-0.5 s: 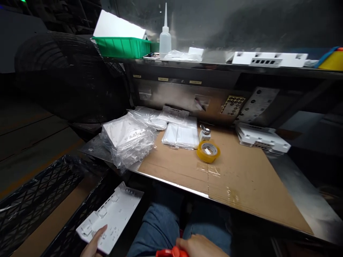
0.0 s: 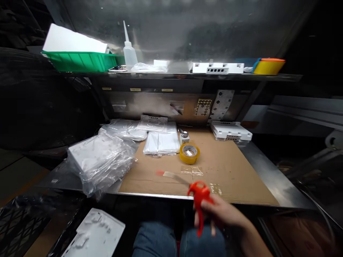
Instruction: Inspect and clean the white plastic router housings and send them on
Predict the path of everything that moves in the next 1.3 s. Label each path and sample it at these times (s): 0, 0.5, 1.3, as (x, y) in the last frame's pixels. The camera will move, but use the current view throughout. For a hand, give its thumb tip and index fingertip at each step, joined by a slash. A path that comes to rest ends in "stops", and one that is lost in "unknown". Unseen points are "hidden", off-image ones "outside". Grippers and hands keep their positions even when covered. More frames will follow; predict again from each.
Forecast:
white plastic router housing: (120, 234) (151, 209) (226, 177)
orange air blow gun: (199, 195) (217, 155) hidden
right hand: (198, 199)/(193, 207) (209, 164)/(208, 158) (260, 185)/(246, 177)

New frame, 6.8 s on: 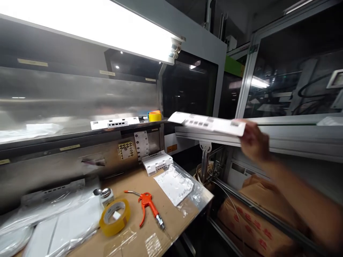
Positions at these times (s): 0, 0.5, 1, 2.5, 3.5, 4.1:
white plastic router housing: (206, 124) outside outside outside outside outside
small white wiping cloth: hidden (106, 219) (106, 219) hidden outside outside
right hand: (236, 130)/(234, 122) (128, 246)/(118, 240) outside/(109, 255) unknown

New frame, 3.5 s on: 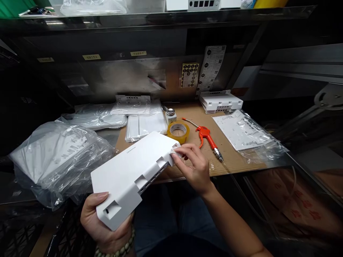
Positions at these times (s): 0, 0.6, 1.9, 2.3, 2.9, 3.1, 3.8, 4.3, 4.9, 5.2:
white plastic router housing: (134, 176) (136, 175) hidden (142, 167) (144, 172) (140, 168) (149, 174) (152, 173) (154, 171) (154, 175)
small white wiping cloth: (174, 151) (163, 163) (121, 207) (109, 236) (202, 158) (207, 155) (197, 153) (199, 154) (199, 152) (211, 151)
right hand: (177, 153)/(175, 150) (169, 163)/(166, 160) (132, 205)/(127, 202) (125, 229)/(119, 225) (203, 158)/(204, 154) (207, 154)/(205, 151) (199, 153)/(196, 152) (200, 154)/(197, 153) (200, 154)/(197, 152) (212, 153)/(211, 151)

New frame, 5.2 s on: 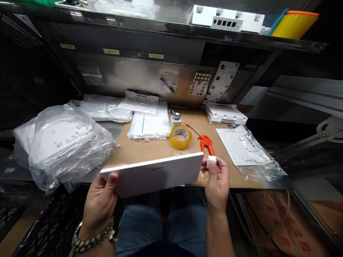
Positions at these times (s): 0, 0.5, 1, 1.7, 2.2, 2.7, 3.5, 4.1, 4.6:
white plastic router housing: (154, 175) (168, 175) (168, 175) (147, 158) (143, 158) (137, 164) (142, 185) (152, 192) (154, 187)
small white wiping cloth: (212, 161) (211, 165) (214, 171) (134, 196) (183, 162) (185, 160) (186, 139) (129, 152) (136, 151)
left hand: (116, 172)/(117, 166) (132, 190)/(138, 184) (129, 158)/(148, 146) (126, 148)/(142, 139) (110, 152)/(127, 139) (101, 159)/(114, 144) (108, 176)/(115, 156) (146, 169)/(141, 147) (146, 166)/(139, 148)
right hand: (213, 163)/(211, 161) (214, 164)/(205, 169) (219, 171)/(210, 170) (139, 199)/(134, 197) (184, 166)/(183, 164) (188, 165)/(186, 162) (191, 141)/(189, 140) (139, 152)/(133, 149) (142, 155)/(136, 151)

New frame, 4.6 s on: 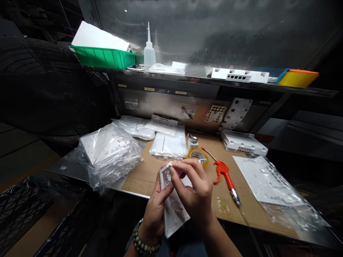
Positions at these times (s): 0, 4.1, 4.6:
white plastic router housing: (176, 202) (209, 202) (242, 194)
left hand: (172, 180)/(163, 164) (179, 161)/(177, 163) (174, 147)/(173, 144)
right hand: (175, 169)/(172, 165) (242, 208)/(228, 201) (280, 215)/(262, 203)

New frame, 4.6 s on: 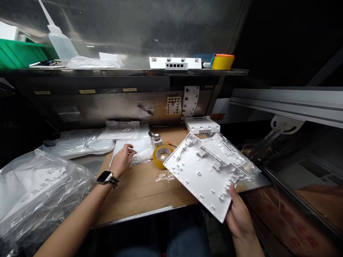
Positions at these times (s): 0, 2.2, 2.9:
white plastic router housing: (205, 175) (168, 163) (175, 166)
left hand: (136, 153)/(134, 150) (140, 153)/(141, 152) (142, 161)/(148, 156)
right hand: (230, 182)/(220, 175) (193, 160)/(185, 157) (198, 171)/(194, 165)

